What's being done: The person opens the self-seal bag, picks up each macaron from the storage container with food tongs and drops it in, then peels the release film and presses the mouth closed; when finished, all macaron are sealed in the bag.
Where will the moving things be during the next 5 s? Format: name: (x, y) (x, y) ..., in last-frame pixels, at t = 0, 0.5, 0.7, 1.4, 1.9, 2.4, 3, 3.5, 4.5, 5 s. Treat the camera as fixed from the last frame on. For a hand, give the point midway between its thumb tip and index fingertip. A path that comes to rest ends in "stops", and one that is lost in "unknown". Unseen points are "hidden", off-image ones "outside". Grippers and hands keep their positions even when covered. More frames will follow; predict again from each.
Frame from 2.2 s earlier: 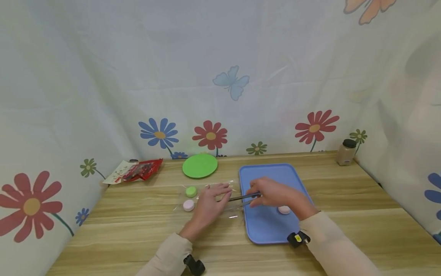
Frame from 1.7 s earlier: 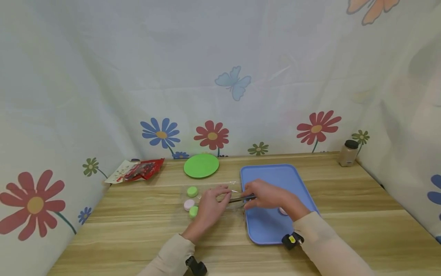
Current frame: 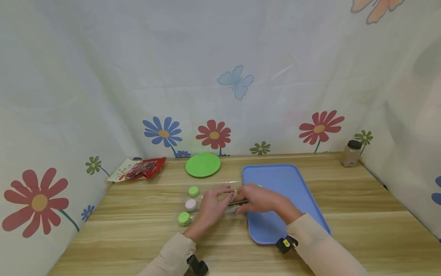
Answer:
metal food tongs: (230, 205) (241, 201) (259, 199) (310, 193) (324, 204) (321, 201) (276, 193) (244, 190) (234, 189) (238, 188)
pink macaron: (287, 209) (287, 209) (287, 209) (287, 209) (287, 209) (284, 203) (240, 193) (227, 192) (205, 189) (205, 189)
right hand: (230, 207) (251, 200) (271, 198) (321, 197) (336, 202) (333, 199) (286, 194) (254, 191) (243, 190) (248, 190)

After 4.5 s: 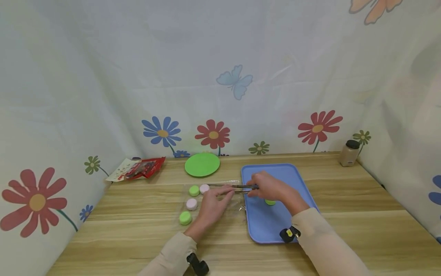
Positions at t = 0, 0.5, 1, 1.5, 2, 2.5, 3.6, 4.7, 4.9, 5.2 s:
metal food tongs: (233, 189) (237, 188) (267, 188) (291, 193) (302, 195) (303, 196) (250, 193) (240, 194) (248, 195) (269, 192)
green macaron: (271, 202) (271, 202) (271, 202) (271, 202) (270, 198) (271, 198) (221, 196) (201, 201) stops
right hand: (242, 190) (247, 190) (277, 191) (300, 194) (313, 195) (313, 196) (261, 194) (248, 196) (259, 195) (278, 193)

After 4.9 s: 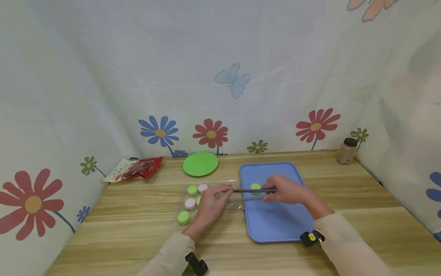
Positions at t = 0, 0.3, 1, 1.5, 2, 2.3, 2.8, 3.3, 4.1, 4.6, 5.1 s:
metal food tongs: (247, 194) (268, 191) (290, 189) (290, 190) (274, 192) (256, 197) (238, 202) (233, 203) (235, 204) (270, 200) (313, 167)
green macaron: (256, 188) (256, 188) (256, 188) (256, 188) (240, 192) (220, 197) (208, 205) (196, 214) stops
right hand: (257, 194) (277, 192) (296, 190) (298, 191) (283, 192) (267, 196) (246, 202) (240, 204) (243, 204) (279, 199) (315, 179)

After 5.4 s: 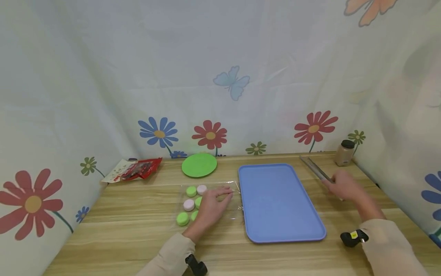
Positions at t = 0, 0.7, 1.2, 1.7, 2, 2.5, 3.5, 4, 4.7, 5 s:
metal food tongs: (320, 175) (317, 186) (318, 187) (312, 184) stops
clear self-seal bag: (207, 205) (207, 205) (207, 205) (207, 205) (207, 205) (207, 205) (206, 225) (213, 239) (214, 228) (214, 229)
green macaron: (192, 192) (192, 192) (192, 192) (192, 192) (192, 192) (192, 192) (182, 226) (190, 263) (193, 251) (193, 251)
pink macaron: (189, 205) (189, 205) (189, 205) (189, 205) (189, 205) (189, 205) (195, 237) (212, 265) (214, 251) (214, 250)
green macaron: (183, 219) (183, 219) (183, 219) (183, 219) (183, 219) (183, 219) (203, 253) (231, 270) (233, 255) (233, 255)
pink macaron: (202, 189) (202, 189) (202, 189) (202, 189) (202, 189) (202, 189) (192, 216) (192, 246) (193, 235) (193, 236)
green macaron: (198, 202) (198, 202) (198, 202) (198, 202) (198, 202) (198, 202) (204, 225) (213, 248) (214, 234) (214, 234)
green macaron: (194, 216) (194, 216) (194, 216) (194, 216) (194, 216) (194, 216) (214, 239) (231, 252) (232, 237) (232, 237)
left hand: (228, 191) (228, 191) (228, 191) (228, 191) (228, 191) (227, 188) (198, 198) (192, 215) (190, 199) (189, 195)
right hand: (319, 185) (315, 195) (315, 195) (263, 191) (238, 210) (232, 217) (239, 207) (232, 204) (223, 182) (193, 183)

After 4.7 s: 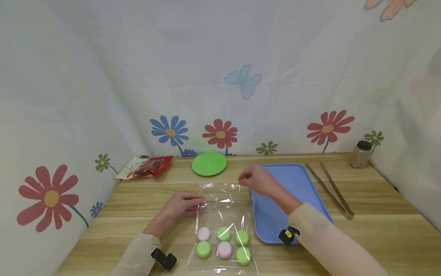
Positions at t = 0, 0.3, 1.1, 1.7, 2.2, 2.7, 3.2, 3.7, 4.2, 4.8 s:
green macaron: (203, 249) (203, 249) (203, 249) (203, 249) (204, 246) (205, 246) (205, 247) (204, 245) (204, 240) (204, 239)
pink macaron: (224, 250) (224, 250) (224, 249) (224, 249) (225, 245) (225, 245) (225, 245) (225, 244) (223, 238) (224, 238)
green macaron: (243, 255) (243, 255) (243, 255) (243, 256) (244, 247) (244, 247) (244, 248) (243, 247) (241, 241) (241, 241)
green macaron: (224, 234) (224, 233) (224, 234) (224, 234) (222, 230) (223, 230) (223, 229) (223, 229) (221, 223) (222, 224)
green macaron: (242, 238) (242, 237) (242, 237) (241, 238) (240, 231) (241, 231) (241, 231) (240, 230) (238, 225) (239, 225)
thin clear release film strip: hidden hidden hidden (211, 193) (251, 193) (289, 193) (286, 187) (282, 181) stops
left hand: (200, 198) (199, 194) (199, 194) (200, 196) (198, 198) (198, 196) (197, 195) (196, 193) (194, 186) (192, 185)
right hand: (233, 182) (203, 182) (197, 187) (196, 187) unknown

